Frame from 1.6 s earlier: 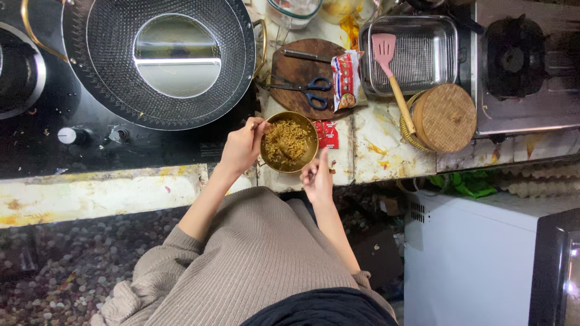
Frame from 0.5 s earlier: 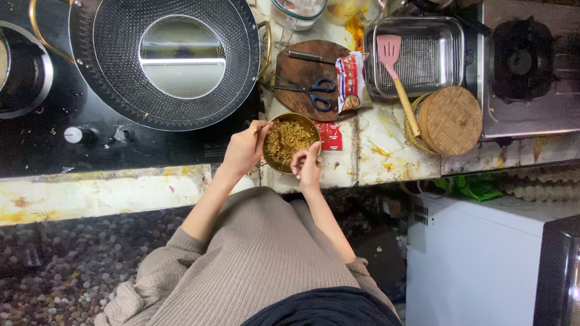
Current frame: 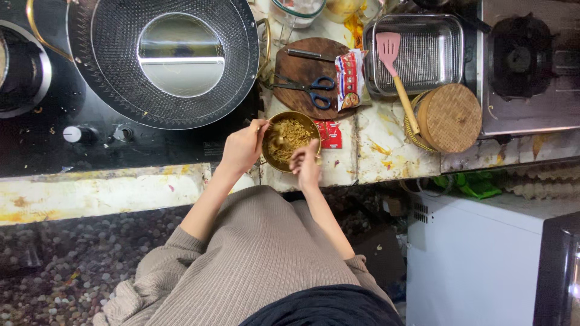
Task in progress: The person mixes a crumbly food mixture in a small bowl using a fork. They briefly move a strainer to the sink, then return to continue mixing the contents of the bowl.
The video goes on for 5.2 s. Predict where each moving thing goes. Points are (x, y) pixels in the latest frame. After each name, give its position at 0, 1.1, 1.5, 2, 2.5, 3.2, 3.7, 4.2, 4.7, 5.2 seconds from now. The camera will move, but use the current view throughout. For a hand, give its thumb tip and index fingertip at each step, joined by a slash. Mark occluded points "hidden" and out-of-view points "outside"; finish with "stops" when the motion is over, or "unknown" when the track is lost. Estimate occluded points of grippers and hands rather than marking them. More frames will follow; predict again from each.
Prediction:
copper-gold fork: (266, 130) (263, 134) (273, 155) (262, 140) (268, 153) (262, 150) (262, 138) (273, 141) (272, 139) (270, 146)
gold spoon: (296, 150) (310, 135) (312, 169) (307, 160) (299, 128) (303, 164) (320, 146) (311, 157) (321, 144) (302, 169)
left hand: (266, 128)/(264, 124) (262, 128)/(260, 122) (269, 157)/(269, 149) (259, 146)/(258, 138) (265, 160)/(266, 152) (259, 152)/(260, 144) (264, 141)/(264, 131) (273, 141)/(274, 133) (273, 145)/(276, 132) (268, 151)/(268, 140)
right hand: (316, 135)/(294, 154) (306, 124)/(299, 120) (314, 172)/(306, 164) (306, 164)/(303, 157) (293, 124)/(290, 122) (305, 165)/(301, 162) (316, 143)/(316, 142) (306, 150)/(301, 150) (321, 157)/(319, 153) (311, 159)/(296, 162)

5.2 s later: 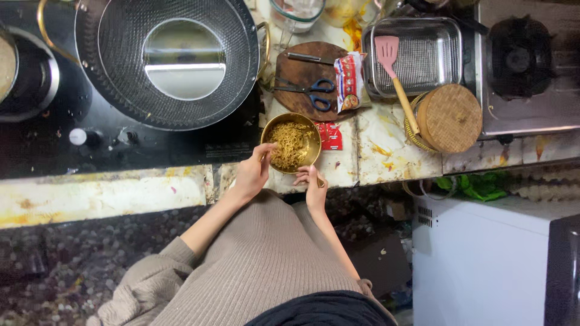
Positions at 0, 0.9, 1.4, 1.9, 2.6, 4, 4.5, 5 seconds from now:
copper-gold fork: (272, 150) (263, 148) (262, 152) (259, 154) (263, 145) (262, 141) (271, 147) (268, 150)
gold spoon: (304, 173) (303, 163) (314, 174) (285, 186) (309, 170) (310, 165) (307, 168) (310, 173)
left hand: (270, 156)/(270, 144) (263, 150)/(263, 140) (259, 155)/(259, 146) (256, 158)/(256, 148) (262, 152)/(264, 140) (259, 141)/(259, 131) (271, 149)/(270, 140) (265, 152)/(264, 144)
right hand: (313, 164)/(298, 167) (301, 161)/(296, 167) (318, 173)/(307, 177) (279, 189)/(281, 188) (308, 163)/(298, 172) (311, 167)/(311, 169) (312, 161)/(300, 169) (313, 176)/(306, 182)

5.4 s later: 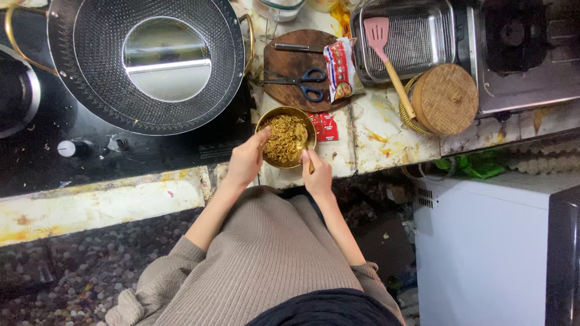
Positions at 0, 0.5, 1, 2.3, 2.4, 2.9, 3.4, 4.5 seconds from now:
copper-gold fork: (266, 139) (283, 142) (274, 149) (268, 145) (267, 150) (266, 145) (256, 139) (256, 138)
left hand: (264, 142)/(268, 131) (281, 157)/(288, 145) (271, 157)/(271, 148) (267, 151)/(264, 144) (262, 153)/(261, 146) (262, 150)/(262, 143) (242, 137)/(242, 132) (257, 142)/(253, 137)
right hand: (303, 151)/(302, 156) (311, 147)/(301, 155) (316, 148)/(309, 161) (308, 157)/(303, 167) (311, 157)/(305, 166) (321, 153)/(315, 162) (297, 166)/(293, 171) (317, 156)/(310, 165)

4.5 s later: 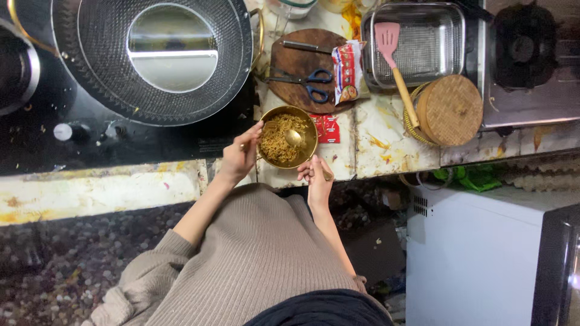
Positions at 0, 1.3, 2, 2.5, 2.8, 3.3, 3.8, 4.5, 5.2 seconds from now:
copper-gold fork: (256, 134) (260, 139) (267, 145) (267, 143) (260, 144) (260, 139) (259, 139) (254, 129) (253, 136)
left hand: (257, 138)/(253, 133) (259, 147)/(252, 146) (264, 152)/(260, 151) (262, 149)/(262, 147) (254, 140)/(250, 140) (257, 138)/(255, 139) (257, 141)/(255, 136) (254, 128)/(247, 124) (249, 134)/(243, 130)
right hand: (316, 156)/(309, 166) (310, 157)/(305, 168) (310, 156)/(304, 167) (313, 153)/(307, 164) (314, 151)/(306, 161) (315, 154)/(309, 164) (303, 152)/(293, 157) (302, 162)/(297, 147) (305, 159)/(302, 152)

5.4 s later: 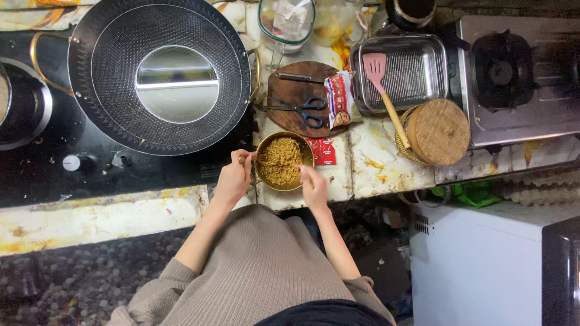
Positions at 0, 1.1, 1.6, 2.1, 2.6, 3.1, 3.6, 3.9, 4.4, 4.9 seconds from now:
gold spoon: (303, 169) (289, 170) (290, 183) (301, 171) (284, 198) (281, 173) (276, 191) (293, 173) (289, 194) (294, 181)
left hand: (251, 158)/(244, 154) (247, 158)/(240, 155) (251, 158)/(244, 154) (255, 160)/(250, 154) (255, 158)/(250, 153) (256, 158)/(254, 152) (259, 158)/(258, 153) (258, 156)/(250, 154) (257, 155)/(248, 155) (254, 164)/(246, 166)
right hand: (304, 163)/(297, 160) (290, 166)/(281, 165) (287, 191)/(293, 190) (296, 168)/(293, 169) (279, 202)/(284, 202) (281, 168)/(278, 167) (274, 195)/(278, 194) (293, 173)/(296, 174) (292, 198)/(294, 199) (296, 184)/(296, 183)

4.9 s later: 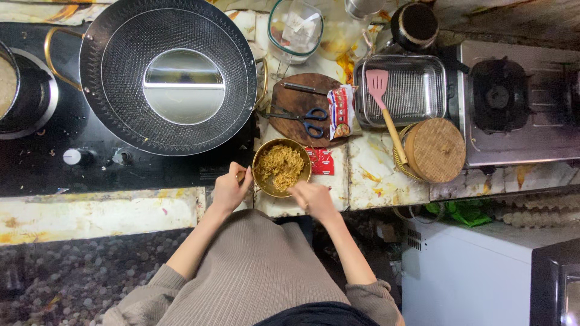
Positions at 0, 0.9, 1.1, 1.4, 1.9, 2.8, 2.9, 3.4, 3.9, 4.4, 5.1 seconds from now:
copper-gold fork: (247, 173) (259, 199) (259, 199) (259, 199) (259, 199) (259, 199) (259, 199) (259, 199) (259, 199) hidden hidden
gold spoon: (292, 188) (287, 201) (287, 201) (287, 201) (287, 201) (287, 201) (287, 201) (287, 201) hidden hidden hidden
blue-handled scissors: (301, 119) (299, 121) (311, 129) (314, 124) (329, 130) (328, 144) (327, 148) (314, 177) (289, 202) (227, 209) (100, 258)
small steel knife: (308, 89) (308, 89) (308, 89) (308, 89) (308, 92) (301, 118) (302, 126) (291, 194) (276, 219) (205, 231) (81, 291)
left hand: (252, 169)/(244, 170) (281, 169)/(274, 164) (291, 160)/(284, 153) (301, 160)/(293, 156) (306, 112)/(306, 79) (303, 124)/(292, 123) (305, 129)/(297, 130) (290, 168)/(296, 178) (280, 194)/(287, 191) (235, 198)/(240, 190) (146, 232)/(155, 219)
right hand: (292, 191)/(292, 190) (301, 142)/(304, 106) (302, 142)/(314, 118) (307, 138)/(316, 132) (320, 134)/(318, 118) (313, 141)/(320, 139) (314, 147)/(317, 142) (309, 173)/(304, 162) (286, 194)/(279, 185) (239, 195)/(231, 190) (138, 228)/(133, 232)

